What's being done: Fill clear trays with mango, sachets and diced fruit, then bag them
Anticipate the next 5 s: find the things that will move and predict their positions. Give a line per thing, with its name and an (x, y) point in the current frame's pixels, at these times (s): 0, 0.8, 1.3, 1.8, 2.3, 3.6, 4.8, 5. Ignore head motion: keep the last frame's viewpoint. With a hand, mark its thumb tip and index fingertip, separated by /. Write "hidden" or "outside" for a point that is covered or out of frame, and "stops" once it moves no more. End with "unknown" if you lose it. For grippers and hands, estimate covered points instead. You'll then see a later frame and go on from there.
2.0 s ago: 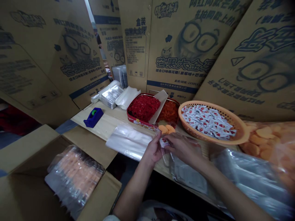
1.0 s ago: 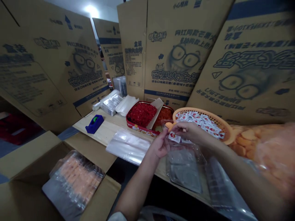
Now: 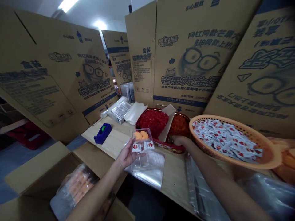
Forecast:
clear plastic compartment tray: (143, 147) (145, 141) stops
white and red sachet: (137, 147) (139, 142) (138, 141) (138, 141) (139, 140) (139, 141) stops
white and red sachet: (149, 145) (149, 139) (148, 139) (147, 139) hidden (148, 138) stops
orange diced fruit pieces: hidden (159, 140) (152, 149) (152, 148) (153, 150) (153, 148) (149, 147) (150, 146)
orange diced fruit pieces: hidden hidden hidden hidden (143, 145) (140, 150) stops
right hand: (174, 145)/(172, 144) (160, 140)/(161, 140) (171, 135)/(170, 135) (174, 142)/(172, 143) (144, 146)/(143, 146) (157, 144)/(156, 145) (157, 131)/(153, 130) (158, 129)/(155, 129)

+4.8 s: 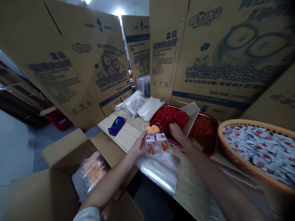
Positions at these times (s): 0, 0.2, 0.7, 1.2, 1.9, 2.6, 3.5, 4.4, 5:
clear plastic compartment tray: (156, 139) (157, 140) (157, 141) (158, 141) (159, 142) (160, 145) (165, 146) (180, 178) (184, 171)
clear plastic tray lid: (240, 196) (240, 196) (240, 196) (240, 196) (240, 196) (242, 217) outside (184, 181) (189, 177)
white and red sachet: (150, 138) (150, 138) (152, 138) (152, 139) (154, 139) (153, 143) (158, 143) (173, 167) (172, 163)
white and red sachet: (161, 137) (162, 136) (162, 137) (163, 138) (164, 139) (165, 142) (170, 142) (182, 155) (191, 166)
orange diced fruit pieces: (164, 147) (165, 146) (166, 147) (167, 148) (167, 151) (168, 153) (174, 154) (194, 193) (195, 188)
orange diced fruit pieces: (151, 149) (152, 149) (153, 150) (153, 150) (154, 152) (153, 155) (159, 155) (172, 188) (171, 183)
red diced fruit pieces: hidden (174, 127) (162, 145) (159, 150) (160, 149) (160, 151) (166, 152) (183, 184) (182, 179)
left hand: (145, 131)/(154, 133) (146, 131)/(154, 133) (147, 131)/(155, 134) (147, 131)/(156, 135) (148, 132)/(158, 137) (150, 134)/(158, 138) (155, 134)/(163, 138) (173, 164)/(174, 153) (168, 162)/(173, 150)
right hand: (173, 130)/(169, 129) (175, 129)/(171, 128) (162, 148)/(159, 145) (197, 153)/(195, 152) (163, 151)/(162, 150) (222, 161)/(219, 162) (241, 166)/(237, 176) (165, 132)/(170, 133) (183, 143)/(185, 141)

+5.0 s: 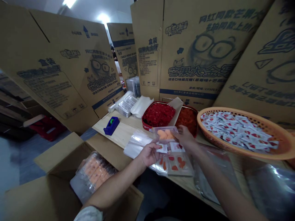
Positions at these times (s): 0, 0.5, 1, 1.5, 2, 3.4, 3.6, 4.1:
clear plastic compartment tray: (172, 152) (182, 149) (189, 151) (195, 146) (202, 130) (183, 131) (177, 134) (174, 144)
clear plastic tray lid: (172, 150) (182, 149) (189, 150) (195, 146) (205, 129) (188, 131) (181, 134) (177, 145)
clear plastic bag: (140, 147) (151, 153) (153, 152) (153, 149) (155, 137) (153, 163) (156, 167) (158, 178)
white and red sachet: (162, 148) (173, 142) (182, 143) (188, 138) (200, 121) (178, 124) (170, 128) (167, 136)
white and red sachet: (177, 147) (190, 148) (200, 150) (206, 148) (212, 134) (192, 132) (186, 135) (183, 143)
orange diced fruit pieces: (181, 163) (190, 162) (198, 165) (201, 161) hidden hidden hidden (178, 157)
orange diced fruit pieces: (163, 163) (170, 156) (177, 157) (181, 149) hidden hidden hidden hidden
red diced fruit pieces: (171, 158) (180, 155) (188, 156) (192, 151) hidden hidden hidden (171, 149)
left hand: (159, 147)/(162, 137) (155, 139)/(155, 137) (151, 140)/(151, 140) (154, 137)/(156, 135) (156, 136)/(152, 134) (163, 143)/(162, 143) (164, 140)/(166, 143) (162, 140)/(165, 139)
right hand: (170, 130)/(171, 129) (189, 140)/(187, 139) (198, 143)/(198, 140) (207, 142)/(207, 137) (217, 129)/(218, 121) (195, 125)/(193, 123) (187, 127)/(185, 125) (187, 127)/(188, 121)

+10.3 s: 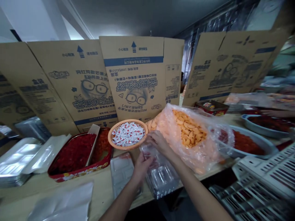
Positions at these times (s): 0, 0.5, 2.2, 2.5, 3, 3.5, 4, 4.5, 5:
clear plastic compartment tray: (158, 165) (159, 164) (157, 164) (154, 165) (139, 168) (121, 172) (111, 174) (98, 183) (100, 180)
orange mango slice: hidden hidden (146, 149) (143, 149) (128, 154) (113, 158) (101, 159) (91, 166) (92, 165)
orange mango slice: hidden hidden hidden (184, 124) (135, 147) (123, 153) (108, 156) (98, 162) (99, 162)
left hand: (152, 155)/(149, 154) (152, 159)/(148, 155) (149, 163)/(145, 154) (145, 164)/(142, 155) (131, 169)/(128, 158) (115, 173)/(113, 162) (100, 172)/(102, 163) (90, 181)/(92, 173) (87, 174)/(96, 170)
right hand: (150, 137)/(147, 135) (179, 138)/(182, 140) (198, 126)/(200, 130) (182, 121)/(184, 122) (137, 144)/(139, 145) (126, 152)/(128, 153) (126, 141)/(125, 141) (119, 143)/(121, 143) (103, 144)/(108, 140)

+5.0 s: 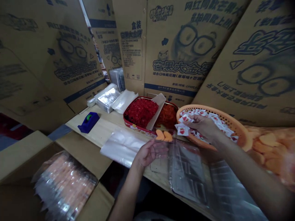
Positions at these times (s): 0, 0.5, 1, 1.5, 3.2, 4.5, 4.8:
clear plastic compartment tray: (162, 151) (159, 154) (164, 153) (164, 152) (123, 128) (130, 126) (130, 126)
orange mango slice: (160, 134) (160, 135) (160, 135) (161, 134) (117, 118) (123, 117) (123, 117)
orange mango slice: (168, 136) (168, 137) (169, 137) (168, 139) (123, 118) (129, 117) (129, 116)
white and red sachet: (183, 120) (155, 138) (160, 142) (161, 143) (116, 127) (124, 124) (124, 124)
white and red sachet: (182, 130) (160, 148) (170, 153) (173, 151) (127, 125) (134, 122) (134, 123)
left hand: (155, 139)/(162, 141) (152, 138)/(162, 141) (153, 138)/(161, 140) (154, 138)/(162, 141) (111, 122)/(118, 121) (119, 120)/(125, 120) (119, 120)/(125, 120)
right hand: (183, 122)/(186, 120) (154, 139)/(153, 137) (189, 122)/(194, 122) (167, 144)/(160, 137) (145, 122)/(141, 121) (160, 123)/(158, 122) unknown

